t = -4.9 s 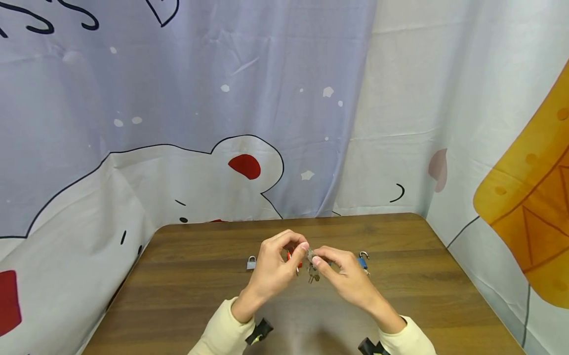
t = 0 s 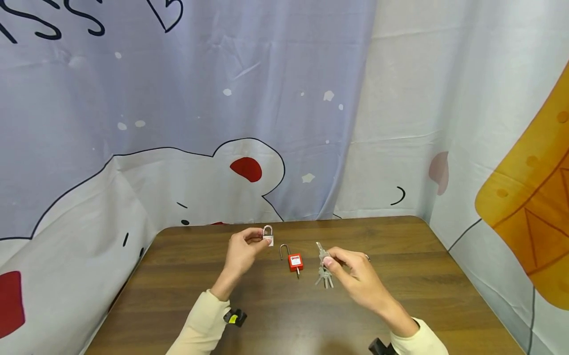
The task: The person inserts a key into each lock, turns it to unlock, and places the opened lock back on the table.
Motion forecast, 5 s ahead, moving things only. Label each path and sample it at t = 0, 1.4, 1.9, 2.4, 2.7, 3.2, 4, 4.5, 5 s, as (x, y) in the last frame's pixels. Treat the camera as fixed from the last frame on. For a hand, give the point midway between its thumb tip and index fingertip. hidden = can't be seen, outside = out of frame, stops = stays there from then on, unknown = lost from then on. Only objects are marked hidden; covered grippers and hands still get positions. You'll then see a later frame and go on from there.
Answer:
small silver padlock: (268, 238) (295, 229) (297, 233) (303, 242) (303, 244) (304, 247) (309, 253) (305, 252) (303, 255)
bunch of silver keys: (324, 269) (309, 270) (308, 271) (310, 274) (309, 275) (313, 278) (312, 275) (305, 276) (301, 278)
left hand: (266, 236) (290, 228) (293, 231) (298, 238) (300, 240) (303, 246) (308, 251) (304, 252) (302, 255)
right hand: (320, 262) (304, 261) (304, 262) (308, 262) (308, 262) (307, 263) (306, 261) (319, 242) (316, 237)

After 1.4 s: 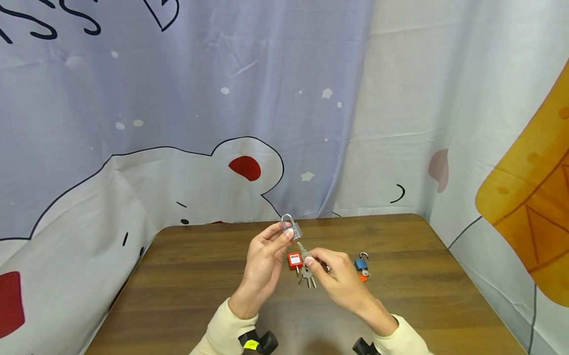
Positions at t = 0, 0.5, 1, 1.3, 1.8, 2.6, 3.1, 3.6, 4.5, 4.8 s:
small silver padlock: (293, 229) (295, 233) (301, 242) (301, 243) (302, 246) (307, 252) (303, 251) (301, 255) (302, 264) (303, 265)
bunch of silver keys: (307, 269) (307, 270) (308, 273) (307, 274) (311, 277) (310, 274) (303, 275) (300, 278) (302, 288) (301, 289)
left hand: (288, 227) (291, 231) (296, 238) (298, 240) (301, 245) (306, 250) (302, 251) (300, 255) (302, 265) (302, 265)
right hand: (302, 260) (302, 261) (306, 261) (306, 262) (305, 262) (304, 260) (317, 241) (314, 237) (300, 257) (302, 254)

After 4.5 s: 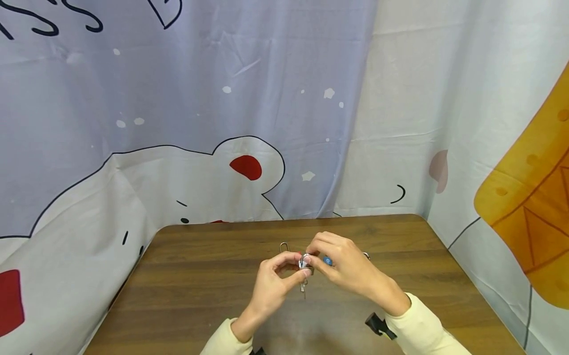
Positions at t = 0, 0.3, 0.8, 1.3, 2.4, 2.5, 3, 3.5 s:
small silver padlock: (304, 263) (305, 264) (305, 265) (297, 261) (268, 264) (266, 264) (262, 264) (257, 262)
bunch of silver keys: (304, 287) (303, 288) (299, 289) (290, 286) (264, 280) (263, 282) (259, 281) (254, 279)
left hand: (304, 264) (304, 265) (302, 265) (292, 261) (265, 260) (263, 260) (259, 260) (255, 259)
right hand: (303, 256) (304, 254) (311, 252) (317, 244) (320, 266) (320, 267) (320, 273) (317, 276)

